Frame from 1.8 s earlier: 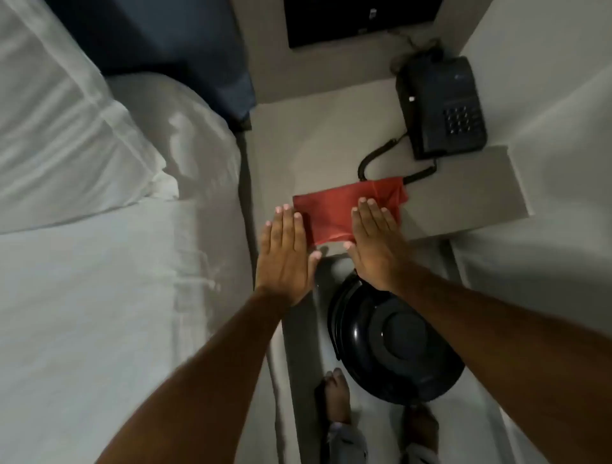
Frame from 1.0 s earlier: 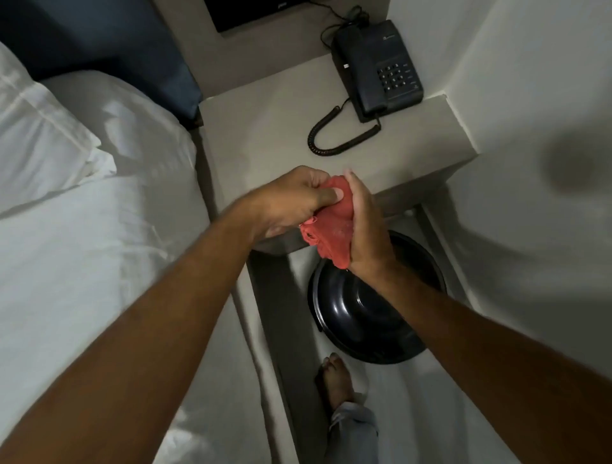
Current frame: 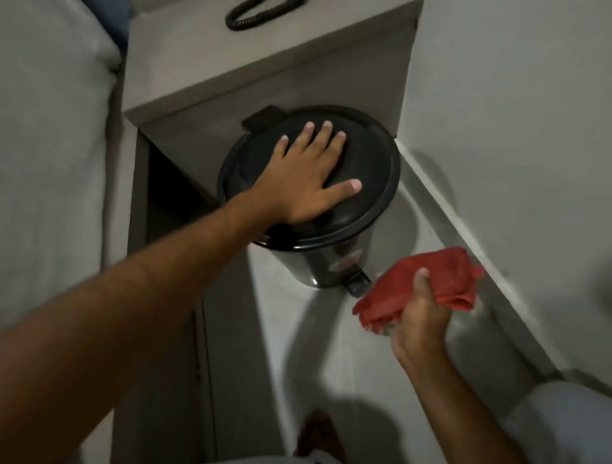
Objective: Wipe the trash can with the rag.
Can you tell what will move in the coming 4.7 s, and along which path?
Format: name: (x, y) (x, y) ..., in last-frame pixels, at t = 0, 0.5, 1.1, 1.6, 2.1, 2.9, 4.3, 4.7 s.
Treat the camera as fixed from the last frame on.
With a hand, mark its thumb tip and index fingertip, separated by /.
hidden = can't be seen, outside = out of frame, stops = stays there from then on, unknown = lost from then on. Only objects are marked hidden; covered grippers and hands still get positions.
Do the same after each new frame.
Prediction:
red rag: (416, 285) (417, 273) (377, 243) (376, 263) (386, 252) (386, 257) (398, 229) (382, 269)
black pedal trash can: (311, 196) (311, 196) (316, 193) (319, 193) (329, 190) (334, 190) stops
left hand: (357, 183)/(339, 133) (355, 175)/(328, 126) (352, 178)/(330, 127) (357, 172)/(337, 125) (389, 128)/(328, 112) (378, 167)/(347, 120) (392, 152)/(353, 111) (396, 149)/(349, 112)
right hand: (420, 265)/(409, 269) (405, 252)/(384, 264) (382, 212)/(362, 217) (373, 249)/(381, 258) (362, 243)/(388, 228) (360, 257)/(387, 249) (366, 232)/(399, 212) (367, 260)/(385, 240)

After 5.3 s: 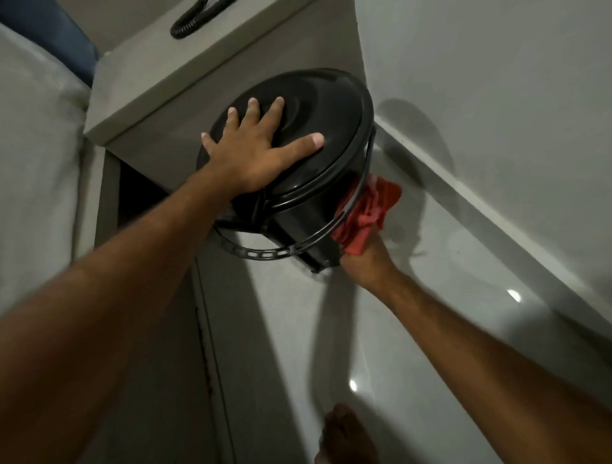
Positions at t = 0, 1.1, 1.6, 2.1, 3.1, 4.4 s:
red rag: (366, 210) (385, 217) (374, 213) (360, 253) (370, 203) (342, 192)
black pedal trash can: (292, 170) (284, 167) (280, 177) (282, 176) (280, 179) (272, 171)
left hand: (318, 138)/(280, 100) (300, 64)/(258, 42) (293, 103)/(274, 83) (299, 104)/(275, 89) (297, 101)/(263, 97) (284, 134)/(268, 99)
right hand: (316, 233)/(337, 201) (368, 225)/(385, 203) (349, 224)/(372, 200) (338, 244)/(351, 229) (355, 192)/(359, 200) (314, 176)/(318, 175)

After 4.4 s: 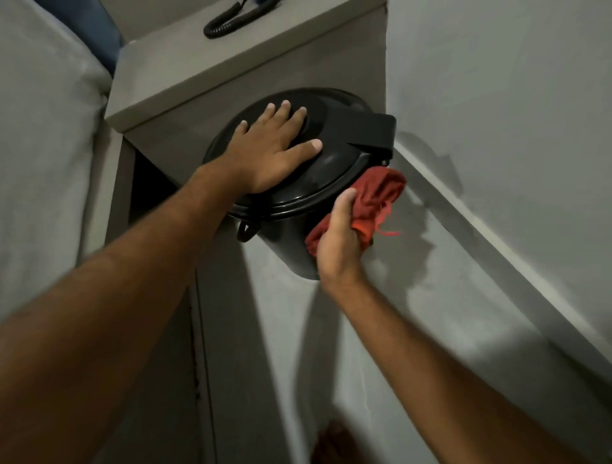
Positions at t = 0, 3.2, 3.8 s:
red rag: (363, 206) (401, 222) (356, 287)
black pedal trash can: (296, 177) (302, 182) (313, 184)
left hand: (317, 143)/(300, 107) (312, 138)/(289, 108) (350, 126)/(289, 106)
right hand: (340, 187)/(339, 187) (388, 266)/(361, 238) (359, 282)/(358, 266)

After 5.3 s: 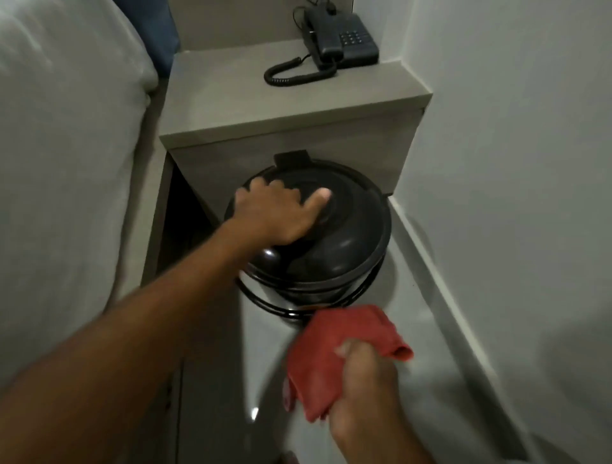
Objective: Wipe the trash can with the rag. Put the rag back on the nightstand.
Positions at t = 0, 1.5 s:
red rag: (339, 354) (221, 25)
black pedal trash can: (311, 237) (283, 91)
left hand: (328, 194)/(292, 197) (178, 19)/(161, 19)
right hand: (323, 341)/(325, 322) (268, 19)/(273, 15)

